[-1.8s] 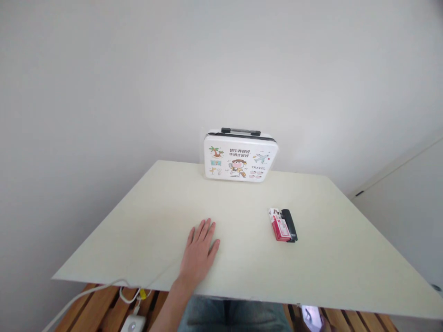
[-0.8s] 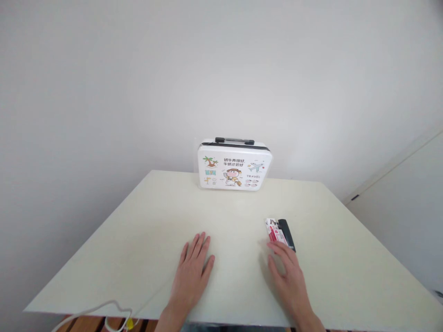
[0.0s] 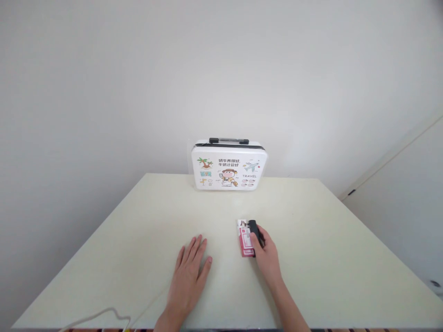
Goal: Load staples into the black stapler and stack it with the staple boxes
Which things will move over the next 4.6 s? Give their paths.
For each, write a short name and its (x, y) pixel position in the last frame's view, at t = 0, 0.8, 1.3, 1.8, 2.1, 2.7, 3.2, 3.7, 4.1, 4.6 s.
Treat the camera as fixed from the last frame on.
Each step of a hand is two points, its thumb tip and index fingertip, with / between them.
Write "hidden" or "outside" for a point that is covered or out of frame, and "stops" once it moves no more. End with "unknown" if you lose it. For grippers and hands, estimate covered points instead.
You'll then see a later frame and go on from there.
black stapler: (257, 234) (249, 239) (249, 241) (249, 238) (250, 244) (236, 246) (232, 247) (238, 244) stops
red and white staple box: (246, 240) (200, 249) (198, 233) (192, 233) stops
red and white staple box: hidden (208, 252) (206, 246) (206, 246) (206, 246) (223, 266) (223, 270) (221, 268) (226, 269) (217, 270)
small white printed box: (243, 225) (219, 222) stops
left hand: (209, 261)/(208, 240) (204, 249)/(205, 238) (199, 238)/(209, 229) (189, 240)/(194, 229) (189, 255)/(193, 246) (218, 281)/(220, 258) (208, 279)/(214, 255) (209, 276)/(215, 262) (210, 278)/(215, 263) (210, 278)/(216, 258)
right hand: (255, 235)/(257, 225) (252, 237)/(253, 230) (251, 238)/(252, 231) (247, 243)/(250, 231) (248, 248)/(249, 236) (236, 252)/(231, 236) (253, 228)/(249, 224) (232, 263)/(232, 275) (240, 261)/(243, 266) (216, 251)/(217, 253)

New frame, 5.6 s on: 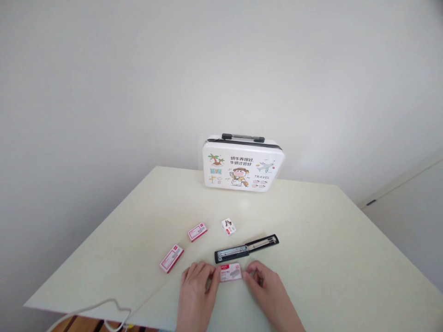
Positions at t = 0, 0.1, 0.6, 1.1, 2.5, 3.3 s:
black stapler: (246, 249) (246, 249) (231, 247) (237, 249) (224, 251) (169, 239)
red and white staple box: (197, 231) (197, 231) (197, 231) (197, 231) (205, 228) (158, 223)
red and white staple box: (230, 272) (233, 272) (231, 272) (182, 268) (212, 252) hidden
small white printed box: (228, 226) (228, 226) (228, 226) (228, 226) (216, 233) (166, 224)
left hand: (221, 273)/(221, 278) (227, 275)/(228, 269) (235, 284)/(232, 259) (187, 272)/(180, 258) (216, 249)/(214, 228) (162, 237)/(165, 223)
right hand: (248, 271)/(250, 277) (257, 262)/(259, 261) (233, 252)/(238, 248) (241, 255)/(244, 254) (226, 250)/(226, 240) (165, 244)/(168, 239)

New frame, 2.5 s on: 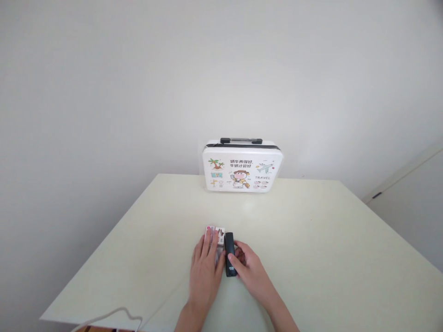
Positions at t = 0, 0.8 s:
black stapler: (230, 254) (175, 245)
red and white staple box: (210, 232) (163, 231)
small white printed box: (220, 236) (171, 231)
left hand: (221, 252)/(218, 231) (168, 244)/(170, 229)
right hand: (231, 252)/(231, 243) (172, 250)/(174, 245)

